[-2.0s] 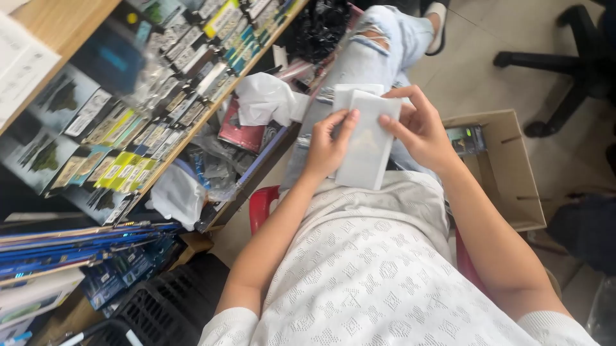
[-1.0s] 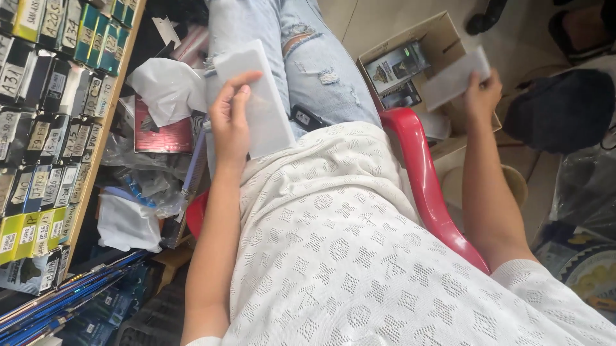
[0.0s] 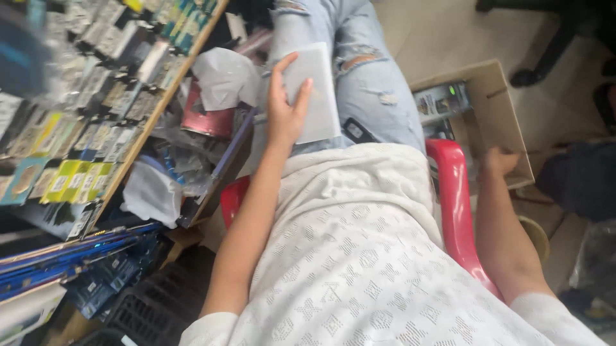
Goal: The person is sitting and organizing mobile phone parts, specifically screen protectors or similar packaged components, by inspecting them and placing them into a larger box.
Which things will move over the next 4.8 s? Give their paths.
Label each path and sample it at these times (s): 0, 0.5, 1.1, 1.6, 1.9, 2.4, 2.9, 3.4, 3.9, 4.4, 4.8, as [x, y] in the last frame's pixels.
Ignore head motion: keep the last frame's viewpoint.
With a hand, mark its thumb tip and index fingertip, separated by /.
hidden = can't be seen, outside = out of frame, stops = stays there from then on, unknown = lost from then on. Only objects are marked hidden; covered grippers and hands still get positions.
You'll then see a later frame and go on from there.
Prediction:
white translucent sleeve: [312, 93] [336, 92] [355, 85] [365, 90] [364, 91] [361, 94] [369, 92] [364, 90] [346, 94] [338, 87] [339, 86]
black screen protector with gold print: hidden hidden hidden hidden hidden [383, 56] [411, 48] [429, 33] [393, 57] [376, 58] [377, 58]
left hand: [306, 81]/[296, 57] [338, 88]/[315, 48] [350, 98]/[347, 91] [356, 107]/[362, 86] [355, 107]/[361, 89] [355, 107]/[360, 98] [357, 109]/[361, 91] [351, 102]/[352, 106] [344, 94]/[345, 106] [338, 90]/[341, 92] [343, 88]/[340, 99]
right hand: [497, 147]/[509, 144] [446, 22]/[443, 20] [372, 59]/[365, 40] [411, 37]/[399, 56] [406, 41]/[400, 57] [387, 59]/[386, 70] [424, 36]/[424, 52] [452, 20]/[447, 16] [419, 36]/[409, 43] [381, 64]/[375, 28] [356, 81]/[334, 64]

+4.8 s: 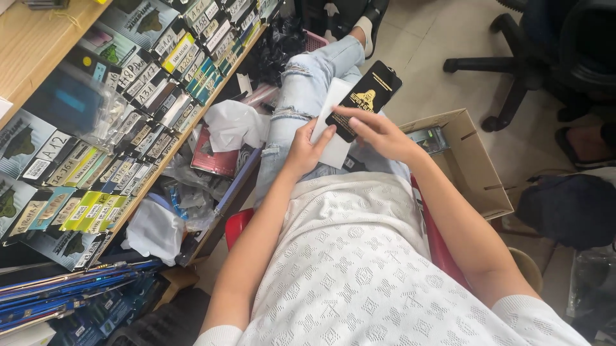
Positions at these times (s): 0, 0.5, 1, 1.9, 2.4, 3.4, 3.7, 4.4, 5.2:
black screen protector with gold print: [364, 101] [360, 98] [362, 101] [352, 94] [351, 92] [349, 91] [361, 100] [360, 100] [364, 103]
right hand: [348, 119]/[330, 107] [343, 131]/[325, 115] [373, 101]/[379, 65] [348, 128]/[333, 107] [359, 111]/[351, 79] [362, 114]/[354, 91] [378, 96]/[396, 57] [366, 109]/[363, 77] [365, 107]/[364, 74]

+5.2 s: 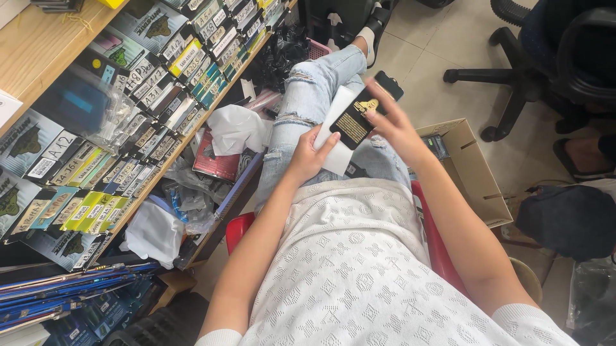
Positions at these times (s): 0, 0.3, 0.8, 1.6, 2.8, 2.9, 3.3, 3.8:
black screen protector with gold print: [366, 110] [365, 110] [364, 109] [351, 96] [355, 101] [358, 104] [364, 110] [365, 112]
left hand: [344, 132]/[343, 139] [343, 133]/[343, 138] [343, 132]/[341, 138] [331, 123]/[331, 132] [336, 124]/[335, 133] [339, 127]/[337, 135] [345, 132]/[343, 140] [344, 133]/[343, 141]
right hand: [367, 114]/[366, 81] [365, 114]/[367, 81] [371, 110]/[374, 76] [358, 136]/[342, 125] [360, 125]/[350, 101] [370, 115]/[372, 82] [357, 123]/[358, 84] [367, 116]/[366, 86]

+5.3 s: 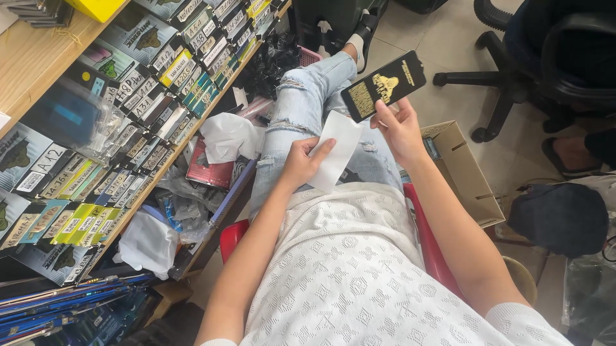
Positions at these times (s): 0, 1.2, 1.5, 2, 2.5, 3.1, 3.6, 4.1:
white translucent sleeve: [334, 152] [336, 150] [338, 152] [333, 150] [317, 148] [320, 145] stops
black screen protector with gold print: [383, 86] [361, 100] [364, 100] hidden hidden hidden hidden hidden
open cardboard box: [452, 175] [452, 175] [452, 175] [452, 175] [452, 175] [446, 175] [448, 171] [446, 200]
left hand: [335, 142]/[331, 156] [339, 141]/[338, 152] [339, 144]/[336, 155] [336, 139]/[337, 146] [316, 134]/[319, 132] [319, 132]/[322, 131] stops
right hand: [376, 100]/[378, 90] [365, 123]/[359, 117] [361, 120]/[386, 71] [343, 142]/[344, 106] [411, 138]/[412, 136] [413, 214]/[413, 212] [416, 215]/[420, 219] [407, 235]/[407, 238]

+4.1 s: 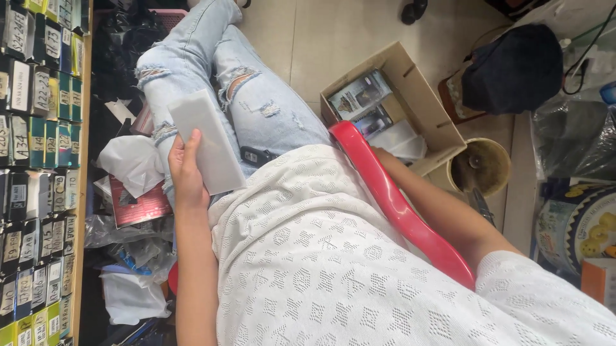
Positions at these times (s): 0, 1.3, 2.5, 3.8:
white translucent sleeve: [208, 142] [217, 140] [217, 138] [228, 155]
open cardboard box: [393, 113] [394, 127] stops
stack of white sleeved screen protectors: [399, 142] [388, 157] [390, 157] [262, 155]
left hand: [196, 128]/[201, 126] [207, 123]/[212, 125] [209, 122]/[212, 120] [211, 164]/[224, 147]
right hand: [371, 165]/[373, 167] [397, 152]/[402, 147] [390, 163]/[408, 152] [304, 141]/[280, 132]

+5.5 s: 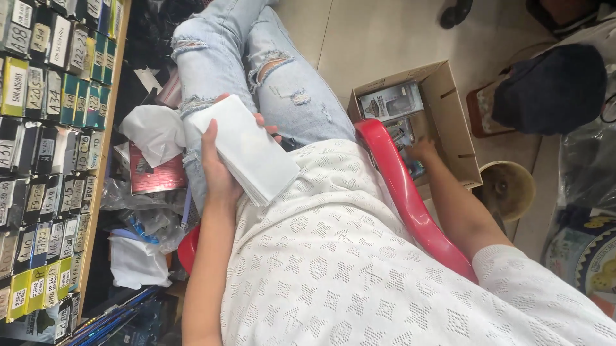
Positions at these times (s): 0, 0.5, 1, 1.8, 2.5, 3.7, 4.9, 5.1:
stack of white sleeved screen protectors: [244, 149] [251, 146] [209, 152] [200, 135] [176, 148] [205, 125] hidden hidden
black and silver screen protector retail box: [414, 165] [407, 160] [355, 110] [83, 256] [11, 310] [36, 270] [48, 268] [35, 281]
left hand: [211, 117]/[239, 100] [226, 120]/[252, 102] [175, 133]/[182, 111] [152, 123]/[183, 101] [117, 148]/[156, 119] [205, 146]/[185, 102] [218, 148]/[217, 119] [215, 154]/[215, 123]
right hand: [405, 145]/[423, 138] [394, 161]/[405, 159] [409, 92]/[422, 77] [280, 135]/[279, 91] [245, 177]/[227, 120] [220, 162]/[217, 99] [233, 166]/[212, 101] [230, 169]/[209, 104]

